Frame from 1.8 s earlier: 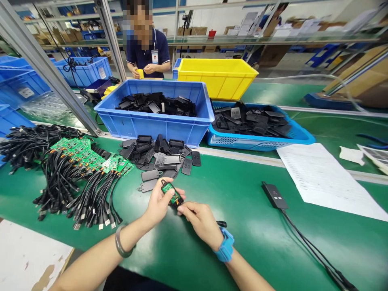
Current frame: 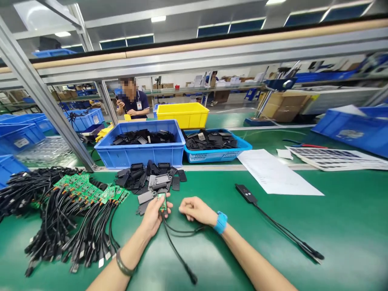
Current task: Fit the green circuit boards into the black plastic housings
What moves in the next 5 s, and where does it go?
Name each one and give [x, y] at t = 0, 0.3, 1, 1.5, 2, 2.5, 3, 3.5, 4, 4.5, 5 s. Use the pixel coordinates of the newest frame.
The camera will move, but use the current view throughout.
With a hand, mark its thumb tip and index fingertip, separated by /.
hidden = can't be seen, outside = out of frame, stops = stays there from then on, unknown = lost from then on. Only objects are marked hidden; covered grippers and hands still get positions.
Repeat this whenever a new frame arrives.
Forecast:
green circuit board with cables: [162, 202] [167, 201] [170, 205] hidden hidden hidden hidden hidden hidden hidden hidden
black plastic housing: [162, 205] [167, 202] [173, 205] [173, 205] [174, 207] [176, 202] [177, 207] [172, 209] [177, 204] [214, 189] [215, 189]
black plastic housing cover: [176, 184] [176, 180] [176, 205] [174, 205] [175, 206] [176, 202] [177, 207] [172, 208] [177, 203] [214, 189] [215, 189]
left hand: [166, 195]/[169, 194] [177, 212]/[172, 197] [183, 223]/[181, 203] [184, 219]/[182, 203] [183, 217]/[179, 198] [186, 221]/[182, 196] [178, 207]/[177, 200] [176, 206]/[171, 200] [175, 207]/[172, 196] [166, 209]/[167, 196] [106, 208]/[113, 202]
right hand: [179, 209]/[181, 213] [173, 188]/[176, 176] [179, 198]/[174, 194] [176, 198]/[181, 198] [178, 196]/[177, 202] [171, 212]/[173, 189] [178, 213]/[171, 198] [172, 221]/[170, 206] [180, 212]/[177, 198] [199, 195]/[198, 186] [173, 213]/[169, 213]

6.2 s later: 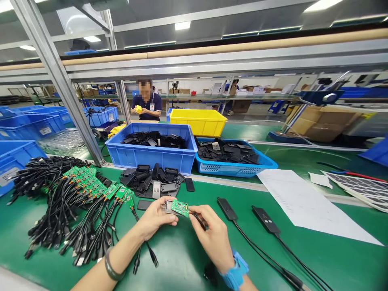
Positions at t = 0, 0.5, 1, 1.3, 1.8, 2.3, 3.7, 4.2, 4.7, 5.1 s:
green circuit board with cables: [180, 209] [177, 209] [173, 207] [173, 209] [168, 214] [168, 214] [167, 213] [166, 213] [167, 214] [165, 211]
black plastic housing: [171, 208] [169, 211] [170, 208] [171, 209] [170, 215] [170, 215] [169, 215] [168, 215] [169, 215] [166, 213]
left hand: [178, 217]/[176, 201] [177, 218]/[171, 208] [173, 211]/[174, 200] [173, 213]/[174, 199] [171, 207]/[171, 206] [171, 207]/[171, 206] [170, 208]/[169, 205] [169, 207]/[167, 204] [171, 207]/[169, 207] [171, 206]/[172, 208]
right hand: [192, 215]/[187, 212] [192, 217]/[186, 211] [187, 220]/[180, 211] [186, 220]/[178, 212] [180, 226]/[171, 218] [178, 225]/[172, 223] [174, 222]/[178, 236] [174, 221]/[176, 237] [171, 221]/[174, 238] [184, 204]/[183, 206]

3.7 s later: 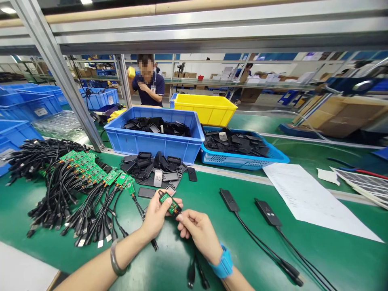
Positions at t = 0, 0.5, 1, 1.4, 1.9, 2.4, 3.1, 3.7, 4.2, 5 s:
green circuit board with cables: [170, 203] [168, 203] [169, 203] [167, 200] [169, 201] [172, 199] [185, 209] [181, 201] [177, 203] [172, 206]
black plastic housing: [170, 204] [169, 204] [170, 204] [167, 202] [169, 202] [172, 200] [174, 211] [174, 204] [174, 202] [173, 208]
left hand: [172, 198]/[171, 195] [171, 197]/[169, 194] [174, 197]/[170, 196] [174, 196]/[173, 197] [175, 199]/[176, 197] [174, 197]/[177, 196] [180, 211]/[182, 198] [179, 210]/[176, 194] [180, 211]/[179, 194] [176, 200]/[175, 198]
right hand: [177, 212]/[179, 225] [176, 211]/[177, 225] [173, 211]/[175, 225] [186, 194]/[185, 195] [193, 187]/[196, 179] [173, 216]/[176, 196] [193, 214]/[184, 208] [193, 220]/[184, 205] [190, 224]/[180, 207] [182, 220]/[182, 219]

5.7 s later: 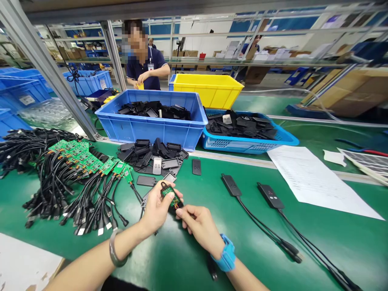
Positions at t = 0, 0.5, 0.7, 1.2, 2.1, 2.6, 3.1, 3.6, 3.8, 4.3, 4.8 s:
green circuit board with cables: [172, 198] [167, 189] [168, 189] [177, 193] hidden hidden hidden hidden hidden hidden hidden
black plastic housing: [172, 200] [168, 191] [168, 191] [176, 195] [182, 201] [186, 193] [225, 184] [225, 184] [225, 184] [225, 181] [236, 185]
black plastic housing cover: [196, 167] [196, 167] [194, 165] [184, 199] [182, 201] [187, 193] [225, 184] [225, 184] [225, 184] [225, 181] [236, 185]
green circuit board with cables: [127, 172] [127, 172] [127, 172] [127, 172] [127, 172] [127, 172] [119, 170] [119, 169] [122, 169] [135, 164] [189, 180]
black plastic housing: hidden hidden hidden [151, 196] [151, 196] [151, 196] [151, 196] [151, 196] [151, 196] [151, 196] [159, 192]
left hand: [175, 192]/[173, 187] [173, 183]/[173, 184] [174, 187]/[173, 185] [189, 214]/[187, 195] [189, 216]/[192, 194] [192, 224]/[183, 184] [133, 180]/[129, 169] [130, 181]/[130, 172] [132, 182]/[129, 173] [136, 178]/[136, 177] [175, 200]/[170, 194]
right hand: [176, 207]/[178, 221] [184, 176]/[185, 179] [190, 167]/[195, 158] [192, 187]/[193, 186] [189, 192]/[185, 197] [184, 198]/[188, 175] [195, 190]/[190, 180] [175, 211]/[168, 205] [172, 213]/[165, 208] [215, 193]/[213, 187] [185, 200]/[179, 191]

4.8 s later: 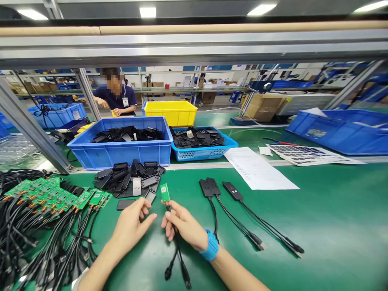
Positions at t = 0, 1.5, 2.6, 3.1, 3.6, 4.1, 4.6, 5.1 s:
black plastic housing: [213, 187] [213, 187] [213, 187] [213, 187] [213, 187] [213, 187] [218, 187] [225, 187]
black plastic housing cover: [213, 187] [213, 187] [213, 187] [213, 187] [213, 187] [213, 187] [218, 187] [225, 187]
black plastic housing: [206, 188] [206, 188] [206, 188] [206, 188] [206, 188] [206, 188] [206, 186] [218, 191]
black plastic housing cover: [206, 188] [206, 188] [206, 188] [206, 188] [206, 188] [206, 188] [206, 186] [218, 191]
green circuit board with cables: [165, 192] [153, 206] [151, 210] [150, 211] [149, 212] [151, 214] [142, 208] [146, 211]
black plastic housing: [141, 213] [151, 207] [153, 211] [152, 212] [151, 213] [152, 215] [143, 210] [147, 213]
left hand: [155, 216]/[151, 211] [157, 214]/[156, 198] [153, 204]/[154, 201] [153, 204]/[152, 202] [153, 205]/[152, 203] [155, 208]/[154, 205] [148, 202]/[149, 201] [152, 204]/[153, 205]
right hand: [163, 212]/[159, 206] [168, 212]/[161, 206] [161, 220]/[166, 218] [159, 221]/[166, 235] [157, 224]/[163, 239] [155, 221]/[162, 237] [201, 189]/[210, 177] [216, 192]/[221, 182]

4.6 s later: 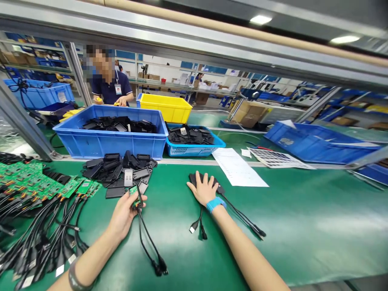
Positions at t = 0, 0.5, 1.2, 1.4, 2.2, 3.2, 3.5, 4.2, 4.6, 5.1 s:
black cabled unit with white markings: [218, 188] [218, 182] [229, 179] stops
black plastic housing: [206, 180] [211, 181] [223, 181] stops
black plastic housing cover: [206, 180] [211, 181] [223, 181] stops
black plastic housing: [195, 179] [204, 184] [217, 182] stops
black plastic housing cover: [195, 179] [204, 184] [217, 182] stops
green circuit board with cables: [135, 196] [140, 200] [144, 196] [145, 195] [151, 200] hidden hidden hidden hidden hidden
black plastic housing: [136, 198] [140, 201] [142, 197] [143, 195] [152, 202] [154, 196] [185, 180] [198, 180] stops
black plastic housing cover: hidden hidden [152, 161] [153, 162] [155, 202] [155, 195] [185, 180] [198, 180] stops
green circuit board with cables: hidden hidden [72, 186] [72, 186] [72, 186] [72, 186] [72, 186] [67, 160] [167, 179] [151, 192]
black plastic housing: hidden hidden hidden hidden [135, 195] [135, 195] [135, 195] [135, 195] [137, 193] [147, 200]
left hand: [141, 192]/[141, 191] [145, 194]/[145, 195] [153, 205]/[146, 191] [152, 202]/[148, 190] [161, 223]/[161, 204] [163, 219]/[152, 188] [138, 204]/[142, 192] [67, 191]/[62, 182] [141, 198]/[138, 179] [148, 193]/[153, 193]
right hand: [190, 182]/[199, 172] [203, 186]/[208, 177] [158, 163]/[151, 160] [156, 165]/[152, 165] [160, 192]/[159, 194] [152, 202]/[156, 181] [182, 185]/[182, 174] [151, 207]/[144, 208] [167, 188]/[158, 194] [163, 199]/[152, 188]

